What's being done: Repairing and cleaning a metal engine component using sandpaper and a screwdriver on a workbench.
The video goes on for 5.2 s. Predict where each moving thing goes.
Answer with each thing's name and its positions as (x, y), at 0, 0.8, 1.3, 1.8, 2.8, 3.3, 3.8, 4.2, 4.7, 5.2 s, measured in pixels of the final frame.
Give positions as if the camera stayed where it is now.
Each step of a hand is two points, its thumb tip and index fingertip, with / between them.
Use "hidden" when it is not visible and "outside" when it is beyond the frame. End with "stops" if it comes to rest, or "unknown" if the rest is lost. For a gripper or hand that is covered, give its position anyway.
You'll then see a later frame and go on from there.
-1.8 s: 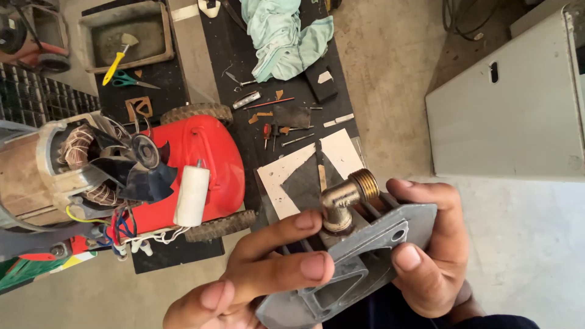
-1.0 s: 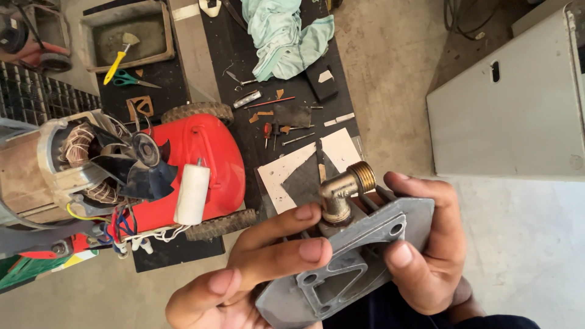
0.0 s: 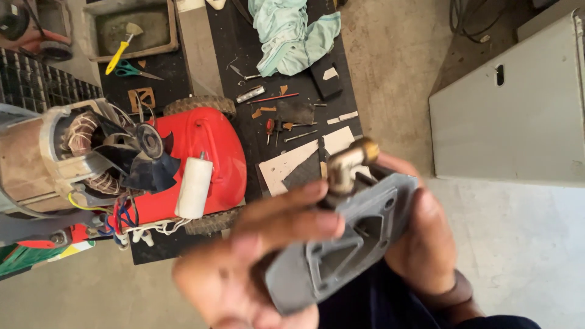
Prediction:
grey metal cylinder head with brass elbow: (343, 239) (397, 205) (380, 206) (300, 212) (264, 237) (306, 222) (297, 221) (292, 217) (274, 218) (286, 210)
flat dark metal file: (323, 163) (322, 162) (269, 161) (260, 176) (303, 155) (315, 208) (307, 209) (294, 187) (295, 215) (278, 224)
left hand: outside/(255, 253) (331, 177)/(311, 177) (286, 174)/(283, 173) (265, 191)/(312, 174) (235, 220)/(271, 195) (268, 204)/(314, 162) (252, 207)/(303, 160) (249, 202)/(292, 156) (232, 218)/(270, 153) (244, 203)/(286, 156)
right hand: (425, 197)/(369, 158) (451, 214)/(392, 178) (423, 189)/(371, 181) (325, 196)/(301, 212) (310, 171)/(310, 156) (315, 222)/(311, 211) (306, 229)/(307, 222) (298, 208)/(298, 204) (297, 223)/(298, 209) (282, 239)/(279, 228)

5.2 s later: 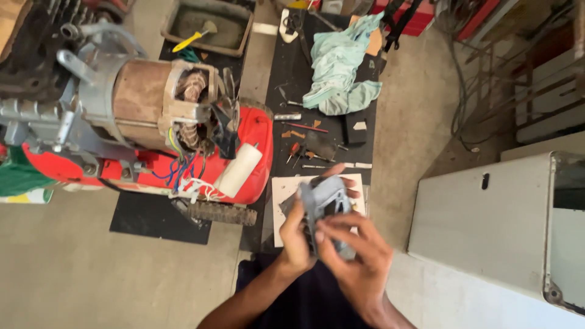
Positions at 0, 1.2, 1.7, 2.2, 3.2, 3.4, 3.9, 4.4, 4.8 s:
grey metal cylinder head with brass elbow: (327, 212) (316, 213) (331, 219) (330, 221) (318, 215) (312, 217) (290, 214) (281, 219) (295, 221)
flat dark metal file: (314, 222) (332, 251) (315, 213) (320, 216) (326, 264) (328, 268) (325, 278) (332, 263) (315, 250)
left hand: (297, 193)/(340, 170) (285, 189)/(320, 171) (301, 199)/(342, 184) (304, 204)/(346, 184) (297, 215)/(311, 203) (285, 195)/(318, 178) (258, 194)/(293, 170) (237, 198)/(283, 172) (254, 213)/(293, 178)
right hand: (317, 234)/(320, 223) (317, 247)/(319, 234) (319, 226)/(325, 219) (324, 228)/(330, 229) (307, 252)/(314, 247) (307, 254)/(314, 252) (302, 267)/(306, 260) (345, 264)/(341, 266) (326, 318)/(314, 265)

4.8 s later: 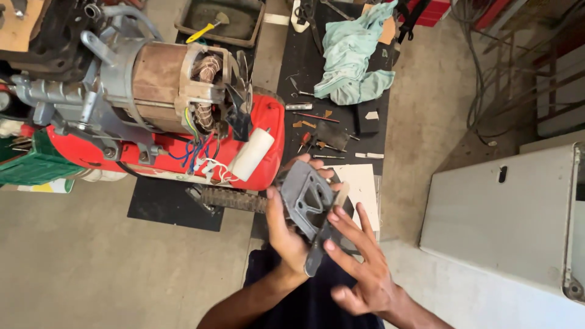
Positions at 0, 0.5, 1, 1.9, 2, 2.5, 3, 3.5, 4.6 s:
grey metal cylinder head with brass elbow: (307, 201) (321, 207) (319, 210) (323, 217) (326, 218) (330, 230) (325, 215) (329, 224) (307, 222)
flat dark metal file: (326, 230) (331, 247) (340, 222) (330, 248) (338, 205) (324, 250) (338, 201) (333, 242) (363, 189)
left hand: (267, 192)/(305, 160) (276, 204)/(298, 186) (271, 207)/(319, 162) (293, 248)/(319, 187) (294, 265)/(318, 195) (321, 249)/(331, 200) (296, 258)/(317, 190) (300, 253)/(325, 187) (306, 203)/(310, 201)
right hand: (337, 295)/(325, 244) (346, 327)/(324, 273) (345, 291)/(337, 238) (336, 320)/(329, 267) (344, 280)/(340, 226) (335, 252)/(344, 205) (344, 310)/(337, 238) (351, 296)/(343, 230) (368, 192)/(370, 184)

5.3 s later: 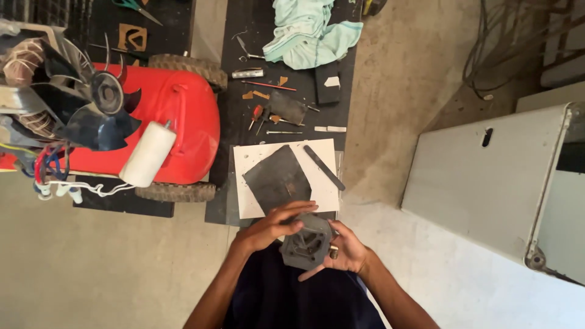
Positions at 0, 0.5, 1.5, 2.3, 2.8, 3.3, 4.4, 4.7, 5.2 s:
grey metal cylinder head with brass elbow: (307, 241) (292, 210) (290, 193) (288, 189) (288, 196) (289, 192) (280, 198) (294, 195) (285, 192)
large dark sandpaper sheet: (278, 181) (288, 189) (290, 186) (291, 186) (291, 190) (288, 186) (292, 188) (291, 189) (288, 183)
left hand: (303, 223)/(317, 205) (276, 213)/(274, 179) (271, 215)/(270, 174) stops
right hand: (331, 217)/(296, 232) (282, 222)/(299, 197) (262, 201)/(278, 185) (261, 199)/(275, 184) (268, 196)/(283, 184) (263, 200)/(279, 185) (266, 198)/(282, 186) (271, 194)/(289, 185) (264, 199)/(281, 188)

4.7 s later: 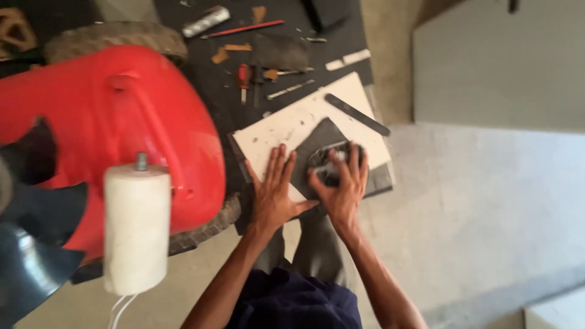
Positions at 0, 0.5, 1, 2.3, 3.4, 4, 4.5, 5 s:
grey metal cylinder head with brass elbow: (335, 165) (321, 165) (317, 174) (339, 166) (318, 174) (346, 152) (422, 207) (397, 213)
left hand: (310, 200)/(294, 150) (308, 199)/(292, 152) (308, 196)/(290, 150) (310, 200)/(293, 151) (306, 198)/(295, 152) (314, 203)/(295, 153) (317, 203)/(294, 153) (323, 204)/(297, 156)
right hand: (305, 175)/(323, 155) (299, 184)/(315, 162) (299, 175)/(315, 156) (309, 175)/(329, 157) (299, 187)/(312, 164) (318, 169)/(335, 149) (465, 213)/(434, 181) (433, 209)/(401, 184)

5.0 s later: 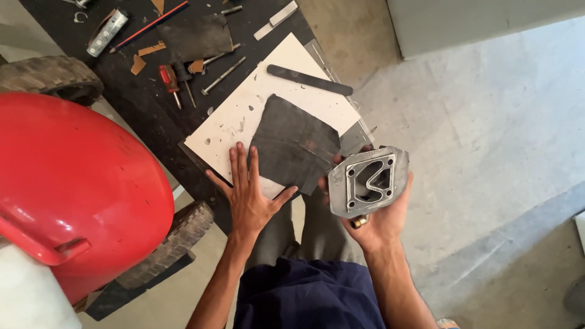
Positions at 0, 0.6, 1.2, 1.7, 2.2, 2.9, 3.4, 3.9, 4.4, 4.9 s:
grey metal cylinder head with brass elbow: (368, 182) (359, 182) (354, 177) (353, 179) (342, 175) (295, 148) (292, 141) (293, 138) (333, 145) (373, 168)
large dark sandpaper sheet: (292, 144) (293, 143) (291, 138) (291, 137) (290, 135) (284, 128) (282, 130) (284, 131) (288, 141) (291, 139)
left hand: (298, 188)/(255, 147) (297, 183)/(256, 146) (299, 181)/(253, 146) (299, 180)/(253, 146) (301, 180)/(251, 147) (290, 175)/(257, 111) (286, 177)/(252, 110) (285, 178)/(256, 112) (284, 173)/(269, 113) (212, 46)/(215, 35)
right hand: (408, 166)/(366, 149) (396, 162)/(352, 147) (388, 153)/(345, 142) (383, 154)/(342, 146) (390, 151)/(337, 138) (278, 171)/(288, 136) (271, 161)/(281, 131) (272, 158)/(284, 128) (312, 166)/(332, 125) (418, 158)/(367, 143)

